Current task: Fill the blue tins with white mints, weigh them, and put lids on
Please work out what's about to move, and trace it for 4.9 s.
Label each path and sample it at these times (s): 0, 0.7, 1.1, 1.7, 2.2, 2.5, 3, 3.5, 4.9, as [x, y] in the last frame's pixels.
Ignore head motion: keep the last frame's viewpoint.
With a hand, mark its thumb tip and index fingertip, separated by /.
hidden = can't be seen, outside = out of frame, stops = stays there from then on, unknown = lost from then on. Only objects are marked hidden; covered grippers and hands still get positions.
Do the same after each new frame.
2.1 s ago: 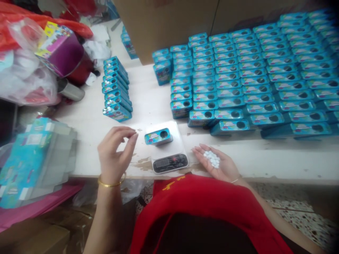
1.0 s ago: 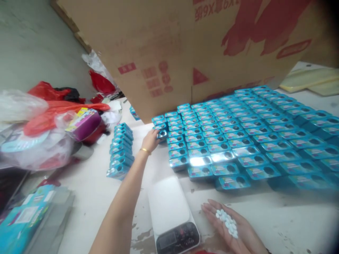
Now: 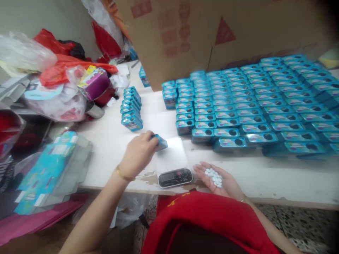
blue mint tin: [159, 143] [166, 151] stops
handful of white mints: [214, 177] [219, 187] [217, 188] [206, 177] [206, 175] [204, 175] [204, 176] [208, 184] [212, 183]
left hand: [159, 146]/[154, 147] [214, 186]/[214, 183] [209, 184]/[211, 181] [186, 168]/[189, 165] [160, 159]/[160, 148] [169, 168]/[168, 151] [191, 174]/[198, 162] [202, 183]/[203, 180] [207, 181]/[208, 178]
right hand: [209, 168]/[202, 162] [210, 170]/[199, 167] [207, 173]/[199, 170] [200, 167]/[194, 163] [201, 164]/[192, 161] [199, 164]/[190, 162] [198, 164]/[187, 161] [201, 169]/[192, 166] [203, 166]/[191, 163]

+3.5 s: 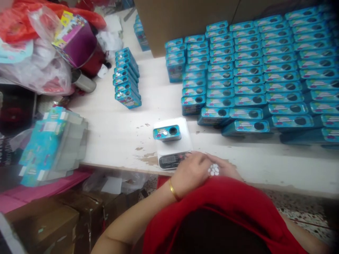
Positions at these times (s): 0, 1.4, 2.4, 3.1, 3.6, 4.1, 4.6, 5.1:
handful of white mints: [213, 170] [218, 169] [217, 165] [218, 169] [218, 167] [223, 163] stops
left hand: [207, 169]/[207, 165] [212, 167]/[213, 163] [171, 133]/[174, 130] [210, 167]/[211, 165] [175, 132]/[178, 130] [151, 135]/[152, 128] [155, 142]/[159, 132] [170, 140]/[169, 123]
right hand: [207, 154]/[196, 150] [209, 151]/[196, 147] [208, 150]/[199, 147] [209, 152]/[196, 149] [208, 151]/[198, 148] [218, 148]/[219, 154] stops

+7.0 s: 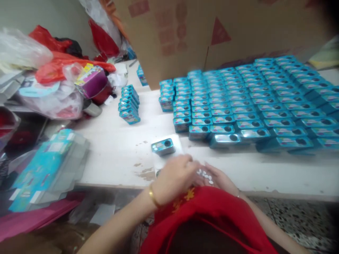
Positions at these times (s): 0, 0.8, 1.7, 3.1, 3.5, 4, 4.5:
blue mint tin: [163, 147] [163, 147] [165, 146] [165, 109] stops
blue mint tin: [129, 116] [129, 116] [129, 116] [130, 117] [167, 145] [163, 145] [163, 145]
handful of white mints: [206, 176] [207, 180] [202, 173] [202, 166] [206, 172] [214, 180] [210, 183]
left hand: [194, 172]/[194, 166] [203, 179]/[202, 177] [169, 153]/[168, 143] [134, 118]/[133, 119] [169, 145]/[165, 146] [210, 179]/[209, 177] [204, 178]/[204, 178]
right hand: [201, 164]/[192, 164] [199, 166]/[201, 172] [197, 164]/[189, 163] [196, 158]/[190, 157] [200, 162]/[193, 161] [205, 164]/[193, 163] [202, 166]/[194, 165]

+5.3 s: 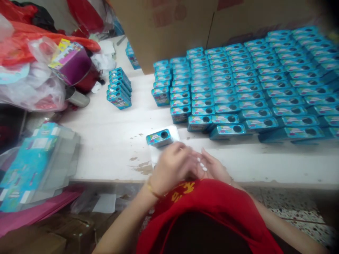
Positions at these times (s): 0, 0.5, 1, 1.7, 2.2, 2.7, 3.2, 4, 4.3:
left hand: [191, 158]/[193, 152] [205, 167]/[206, 166] [202, 167]/[204, 165] [163, 135]/[165, 133] [208, 168]/[208, 166] [210, 171]/[209, 171] [163, 143]/[161, 132] [150, 142]/[145, 130] [144, 138]/[141, 131]
right hand: [199, 151]/[187, 150] [202, 153]/[190, 150] [203, 152]/[190, 148] [199, 146]/[188, 145] [210, 154]/[196, 152] [207, 156]/[192, 154] [207, 152]/[193, 152] [212, 149]/[199, 148] [209, 150]/[202, 150]

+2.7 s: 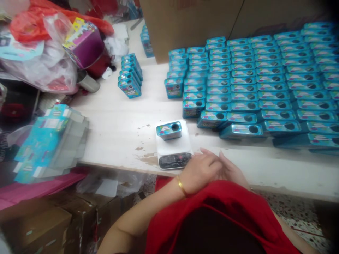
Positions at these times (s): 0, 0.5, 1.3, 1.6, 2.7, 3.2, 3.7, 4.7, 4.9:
blue mint tin: [169, 131] [171, 129] [171, 130] [171, 130] [169, 91] [170, 94] stops
blue mint tin: [130, 90] [130, 90] [130, 90] [130, 90] [130, 90] [131, 89] [175, 131] [171, 132] [171, 132]
left hand: [219, 168]/[217, 168] [174, 134]/[174, 122] [161, 131]/[157, 119] [155, 127]/[153, 120] [164, 89]/[159, 80] [133, 91]/[133, 92] [180, 136]/[175, 130] [153, 137]/[154, 132] [161, 138]/[158, 126]
right hand: [217, 153]/[201, 149] [218, 149]/[203, 147] [223, 146]/[209, 144] [219, 148]/[211, 147] [214, 149]/[209, 148] [214, 149]/[209, 147] [218, 151]/[211, 150] [217, 152]/[210, 150] [215, 152]/[209, 151]

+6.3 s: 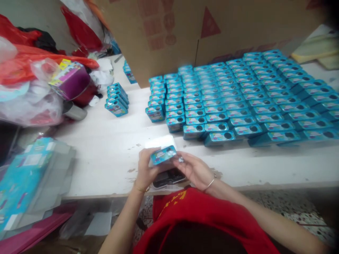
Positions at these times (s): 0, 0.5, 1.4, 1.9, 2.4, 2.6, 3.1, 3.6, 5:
blue mint tin: [163, 155] [159, 154] [160, 154] [160, 154] [160, 154] [160, 154] [160, 153] [150, 123] [153, 123]
blue mint tin: [116, 109] [116, 109] [116, 109] [116, 109] [116, 109] [116, 109] [116, 109] [116, 109] [161, 148]
few white mints: [181, 160] [187, 165] hidden hidden hidden hidden hidden hidden hidden
left hand: [160, 161]/[159, 151] [163, 165]/[153, 153] [198, 181]/[199, 181] [165, 154]/[169, 150] [145, 154]/[147, 150] [146, 153]/[148, 149] [164, 161]/[162, 145] [153, 128]/[150, 120] [165, 154]/[162, 146]
right hand: [181, 155]/[179, 153] [188, 160]/[183, 159] [196, 173]/[190, 170] [197, 168]/[192, 166] [201, 162]/[201, 167] [202, 163]/[200, 167] [201, 163]/[200, 166] [201, 160]/[199, 166] [202, 164]/[204, 172]

